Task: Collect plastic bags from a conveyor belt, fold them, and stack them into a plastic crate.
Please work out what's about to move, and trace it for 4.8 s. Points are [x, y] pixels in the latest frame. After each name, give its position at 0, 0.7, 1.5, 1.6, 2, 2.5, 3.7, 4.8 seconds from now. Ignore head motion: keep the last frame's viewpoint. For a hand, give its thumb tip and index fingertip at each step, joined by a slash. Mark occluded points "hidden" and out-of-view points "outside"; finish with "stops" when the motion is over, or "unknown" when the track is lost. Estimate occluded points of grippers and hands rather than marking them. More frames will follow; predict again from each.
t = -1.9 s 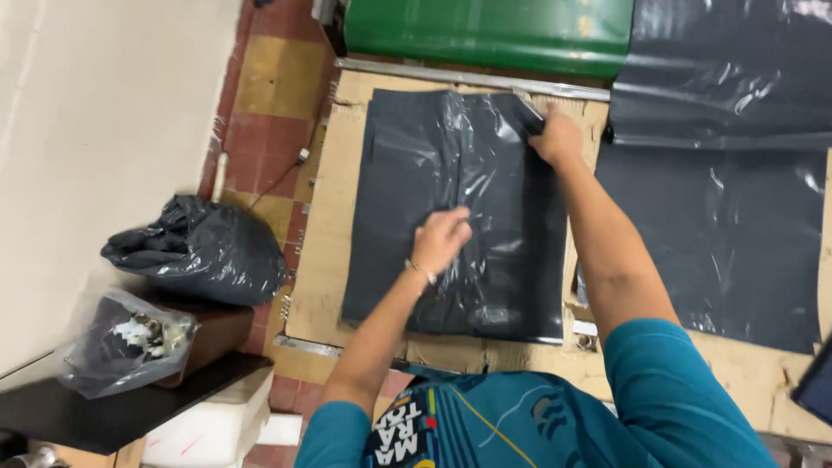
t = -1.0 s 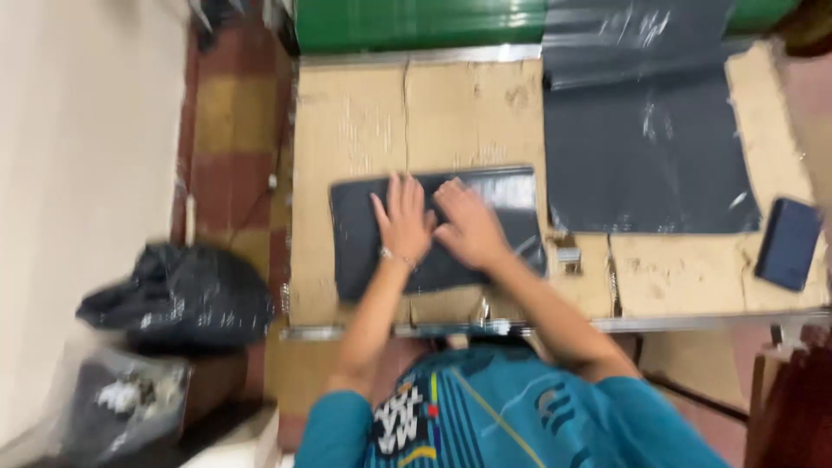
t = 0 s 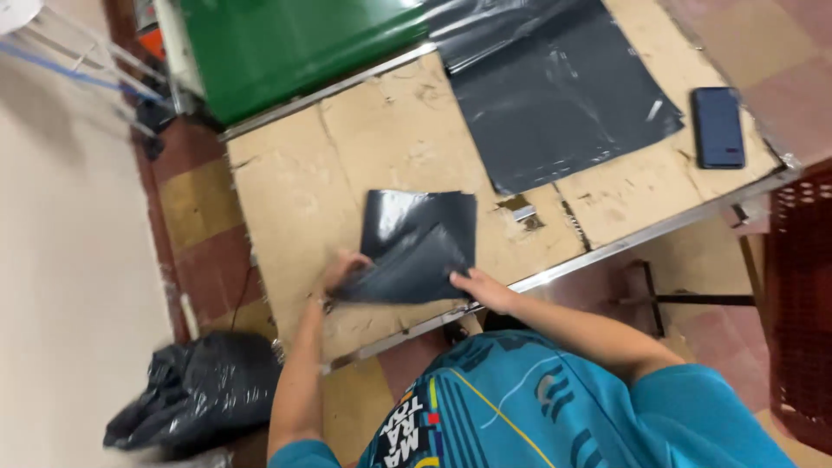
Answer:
black plastic bag: [413, 250] [375, 255] stops
black plastic bag: [553, 78] [529, 38] [550, 13] [558, 3] [584, 10] [688, 148] [525, 130] [546, 176]
left hand: [365, 260]/[374, 263] [483, 206]/[464, 179] [571, 185]/[540, 149] [570, 172]/[536, 147] [502, 192]/[495, 176] [603, 329]/[559, 328] [509, 144]/[493, 136] [516, 261]/[498, 240]
right hand: [447, 275]/[442, 278] [621, 110]/[641, 94] [625, 79]/[636, 76] [643, 50]/[655, 29] [710, 87]/[700, 52] outside [548, 53]/[546, 29] [621, 203]/[607, 188]

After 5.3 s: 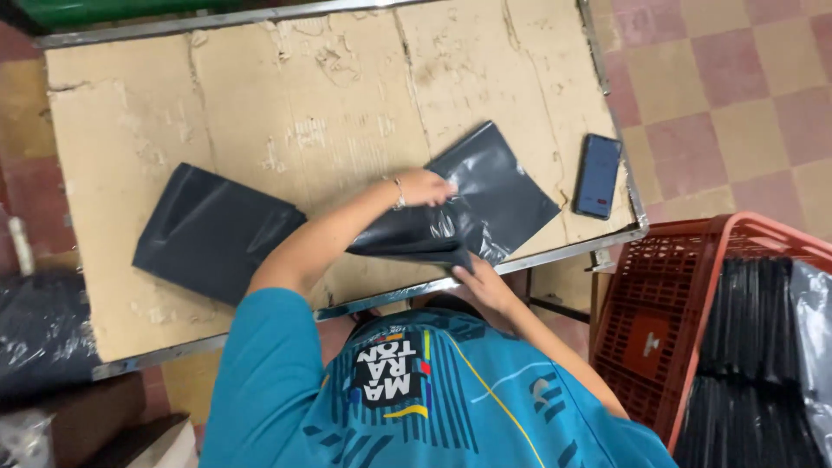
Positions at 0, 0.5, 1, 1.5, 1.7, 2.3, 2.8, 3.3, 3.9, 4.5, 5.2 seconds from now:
black plastic bag: [474, 208] [490, 194] [486, 212] [220, 237] [231, 239] [215, 241] [226, 248] [225, 290] [483, 282] outside outside
left hand: [454, 188]/[447, 200] [459, 160]/[440, 148] [416, 225]/[413, 227] [142, 212]/[124, 209] [153, 214]/[137, 212] [196, 215]/[138, 190] [193, 202]/[163, 188] [212, 255]/[193, 241] [410, 253]/[414, 232] outside outside
right hand: [453, 267]/[444, 261] [519, 222]/[495, 231] [473, 219]/[481, 192] [275, 245]/[274, 239] [284, 245]/[292, 230] [225, 326]/[187, 300] [226, 331]/[190, 305] [242, 273]/[248, 203] [563, 343]/[559, 349] outside outside

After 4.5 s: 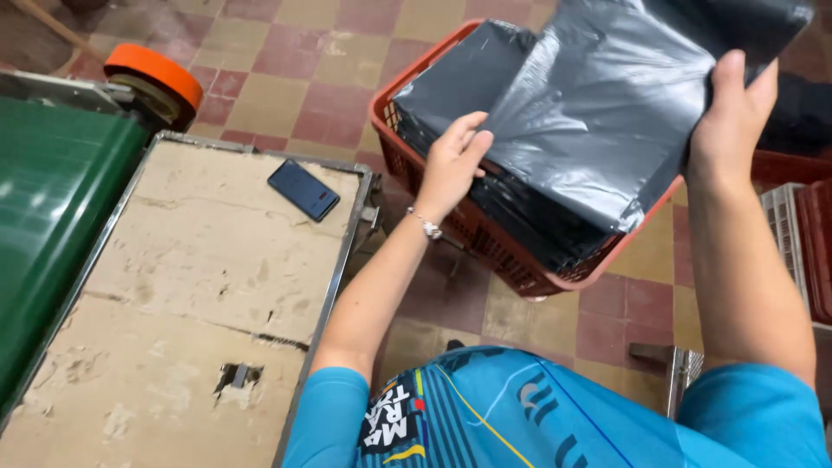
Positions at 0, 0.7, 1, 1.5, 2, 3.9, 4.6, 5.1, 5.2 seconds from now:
black plastic bag: [624, 110] [603, 56] [483, 59] [496, 84] [483, 86] hidden hidden hidden hidden
left hand: [488, 137]/[486, 116] [447, 66]/[443, 48] [385, 67]/[383, 60] [456, 88]/[425, 82] [486, 115]/[454, 87] unknown
right hand: [734, 53]/[740, 24] outside [554, 22]/outside [480, 40]/[507, 2] [498, 44]/[516, 26] outside [240, 437]/[230, 447] [235, 445]/[222, 455] [232, 446]/[220, 456]

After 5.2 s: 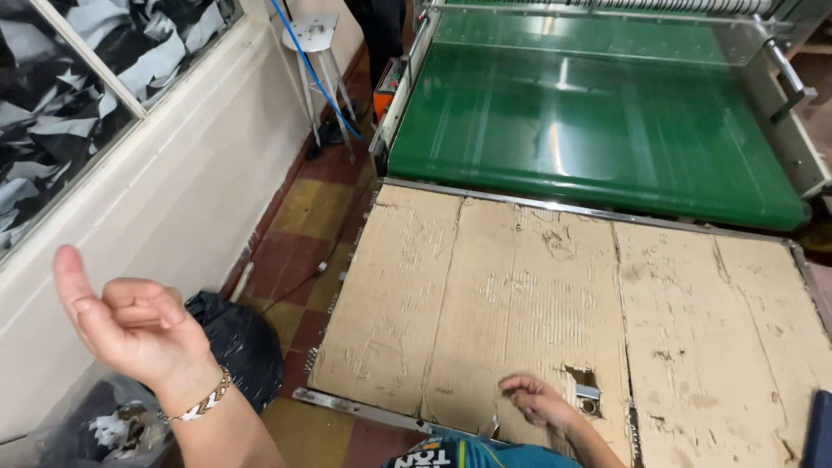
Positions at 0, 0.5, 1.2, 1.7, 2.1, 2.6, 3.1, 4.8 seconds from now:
left hand: [81, 305]/[63, 259] [111, 395]/[180, 278] [164, 380]/[226, 279] [175, 371]/[240, 273] [215, 340]/[280, 263] [459, 343]/[452, 351] [497, 419]/[498, 423] [531, 353]/[534, 355]
right hand: [513, 401]/[501, 389] [660, 360]/[584, 308] [683, 381]/[630, 349] [679, 378]/[631, 346] [666, 367]/[624, 345] [581, 356]/[576, 350] [503, 419]/[484, 416] unknown

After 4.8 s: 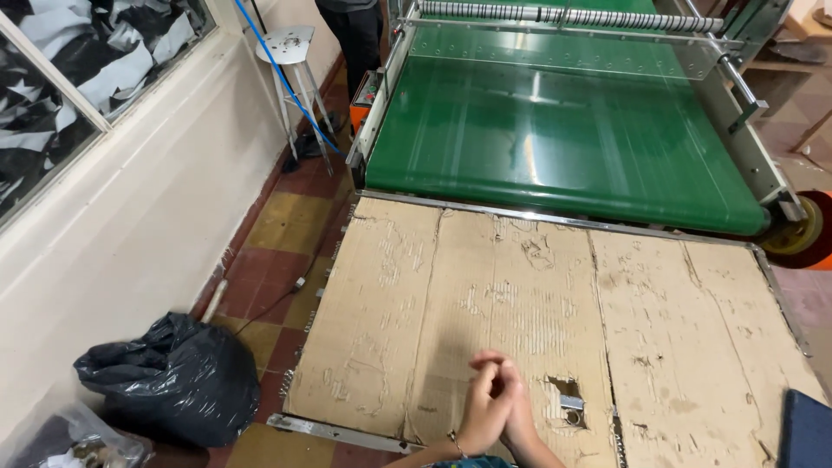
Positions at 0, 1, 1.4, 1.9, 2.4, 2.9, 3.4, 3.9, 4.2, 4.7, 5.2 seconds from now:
left hand: [515, 374]/[518, 375] [476, 383]/[461, 351] [490, 392]/[481, 353] [474, 389]/[476, 388] [469, 380]/[469, 381] [456, 372]/[448, 374] [455, 372]/[448, 373] [455, 374]/[447, 377] [471, 388]/[465, 366] [512, 437]/[482, 363] [512, 459]/[524, 408]

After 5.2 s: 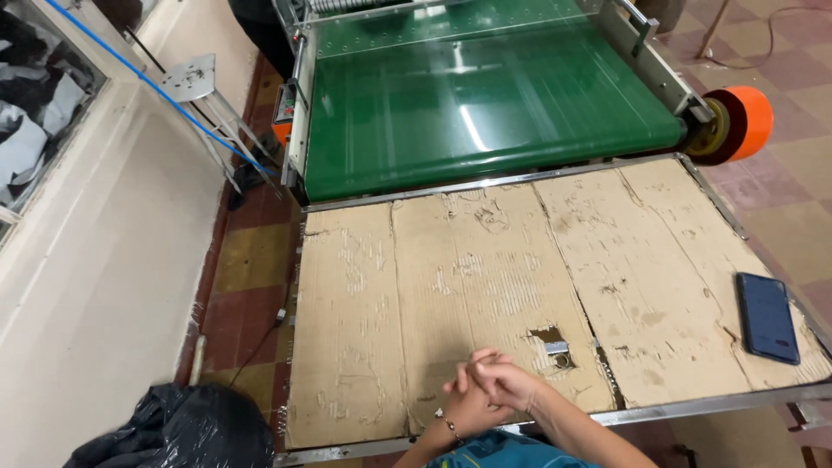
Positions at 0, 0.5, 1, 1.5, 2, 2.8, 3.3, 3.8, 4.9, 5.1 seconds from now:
left hand: [511, 406]/[510, 357] [493, 392]/[499, 363] [485, 396]/[495, 374] [483, 383]/[496, 364] [481, 368]/[490, 354] [523, 390]/[513, 361] [482, 339]/[488, 346] [486, 333]/[497, 334] [509, 392]/[500, 395] [479, 366]/[470, 358]
right hand: [472, 371]/[490, 391] [453, 354]/[469, 395] [464, 354]/[436, 356] [475, 350]/[450, 342] [481, 360]/[458, 346] [478, 340]/[495, 377] [472, 349]/[465, 367] [466, 351]/[455, 354] [474, 393]/[449, 377] [469, 373]/[462, 376]

